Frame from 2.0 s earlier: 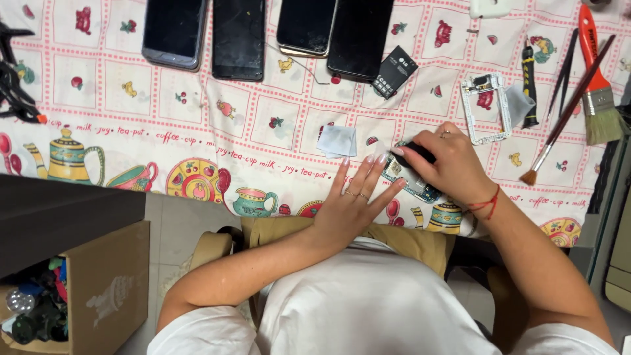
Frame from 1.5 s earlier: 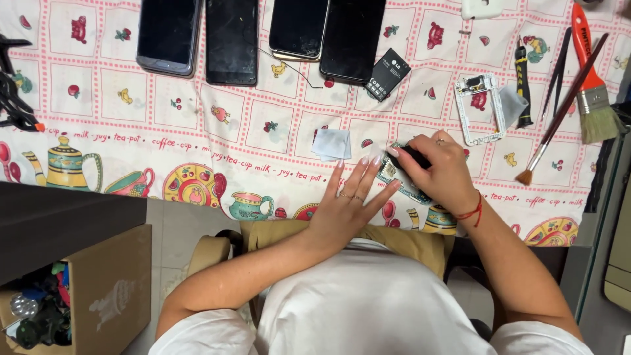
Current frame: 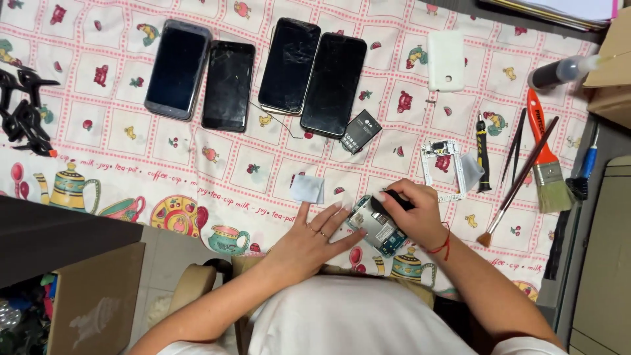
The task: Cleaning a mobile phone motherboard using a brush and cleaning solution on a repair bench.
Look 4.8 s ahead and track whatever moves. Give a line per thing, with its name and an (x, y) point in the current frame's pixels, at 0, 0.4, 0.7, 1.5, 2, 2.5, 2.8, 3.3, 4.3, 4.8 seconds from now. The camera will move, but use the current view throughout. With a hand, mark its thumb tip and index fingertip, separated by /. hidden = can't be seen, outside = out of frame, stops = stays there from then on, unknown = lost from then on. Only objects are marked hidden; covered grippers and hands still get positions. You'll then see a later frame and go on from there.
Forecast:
opened phone with exposed motherboard: (378, 226) (379, 226) (379, 228) (382, 230) (379, 229) (381, 230) (383, 233) (385, 230) (391, 192) (391, 192)
black plastic pry tool: (392, 202) (392, 198) (392, 198) (389, 197) (394, 201) (392, 197) (393, 199) (410, 194) (420, 186) (416, 186)
folded pale blue wipe: (308, 188) (308, 188) (308, 188) (308, 188) (308, 188) (308, 188) (308, 188) (314, 186) (310, 175) (308, 169)
left hand: (323, 251)/(362, 234) (319, 251)/(360, 238) (331, 245)/(363, 234) (323, 257)/(363, 243) (334, 244)/(363, 234) (320, 250)/(365, 239) (350, 283)/(369, 239) (373, 264)/(379, 213) (361, 201)/(352, 154) (310, 171)/(304, 158)
right hand: (379, 195)/(386, 200) (375, 188)/(383, 193) (382, 190)/(389, 195) (383, 186)/(388, 192) (389, 188)/(392, 197) (384, 186)/(390, 196) (387, 187)/(392, 196) (408, 175)/(408, 183) (424, 162)/(424, 173) (422, 164)/(422, 174)

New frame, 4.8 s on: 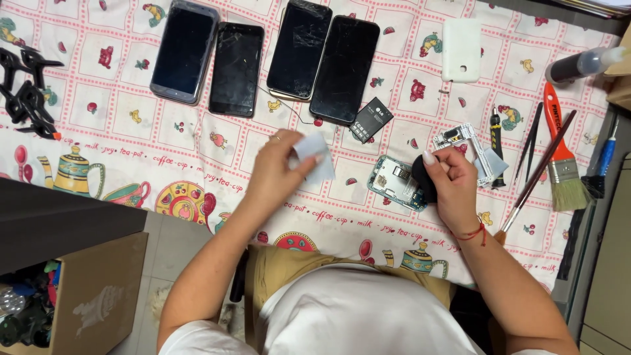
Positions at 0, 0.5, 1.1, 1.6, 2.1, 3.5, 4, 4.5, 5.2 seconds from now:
opened phone with exposed motherboard: (398, 182) (398, 182) (397, 190) (388, 197) stops
black plastic pry tool: (425, 177) (423, 180) (415, 185) (419, 177) (396, 195) (390, 202) (389, 202) (388, 197) (383, 200)
folded pale blue wipe: (314, 159) outside hidden hidden hidden hidden hidden hidden hidden
left hand: (316, 159)/(310, 146) outside (381, 221)/(379, 186) (381, 235)/(383, 170) (380, 229)/(387, 209) (379, 227)/(379, 213) stops
right hand: (432, 155)/(431, 165) (423, 159)/(424, 170) (419, 164)/(416, 174) (422, 165)/(412, 167) (394, 207)/(386, 194) (381, 209)/(377, 198) (381, 206)/(377, 196) (377, 202)/(376, 193) (376, 206)/(372, 195)

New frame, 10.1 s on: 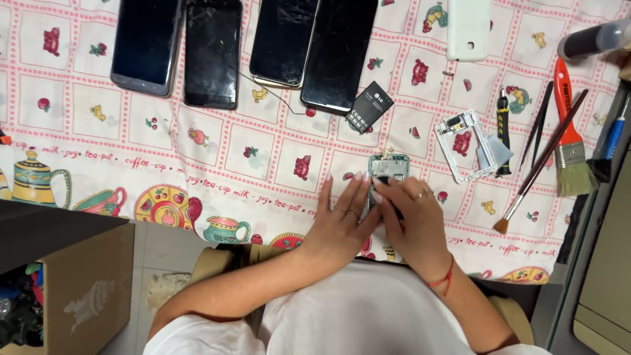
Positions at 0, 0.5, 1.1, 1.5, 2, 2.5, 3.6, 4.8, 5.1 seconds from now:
black plastic pry tool: (389, 193) (391, 194) (390, 191) (393, 186) (390, 172) (425, 160) (453, 138) stops
left hand: (379, 214)/(382, 203) (379, 216)/(382, 204) (374, 213)/(381, 201) (373, 213)/(381, 202) (370, 211)/(383, 201) (381, 216)/(385, 192) (380, 153)/(390, 151) (395, 144)/(399, 134) (398, 136)/(408, 126)
right hand: (380, 197)/(377, 188) (381, 196)/(378, 187) (381, 195)/(378, 187) (384, 193)/(380, 185) (381, 180)/(377, 169) (433, 146)/(417, 145) (464, 121)/(449, 124) stops

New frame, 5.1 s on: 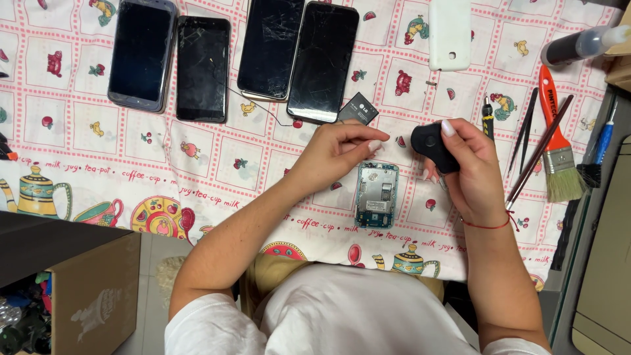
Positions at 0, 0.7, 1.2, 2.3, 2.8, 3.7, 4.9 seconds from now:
left hand: (377, 146)/(387, 136) (365, 125)/(374, 136) (365, 129)/(361, 156) (372, 135)/(368, 129) (375, 115)/(375, 110) (381, 123)/(381, 129) (375, 128)/(383, 110)

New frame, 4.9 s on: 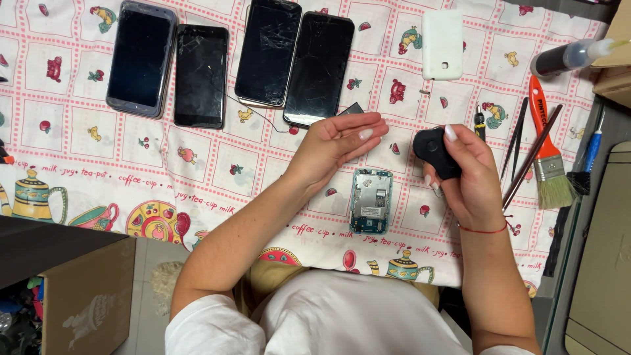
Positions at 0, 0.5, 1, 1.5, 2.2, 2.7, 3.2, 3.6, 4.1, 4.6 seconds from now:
left hand: (370, 136)/(377, 118) (370, 128)/(374, 116) (357, 119)/(373, 109) (364, 134)/(376, 111) (136, 66)/(124, 55) (50, 101)/(31, 97) (63, 100)/(40, 94) (62, 90)/(58, 97) (60, 86)/(66, 101) (51, 99)/(43, 97)

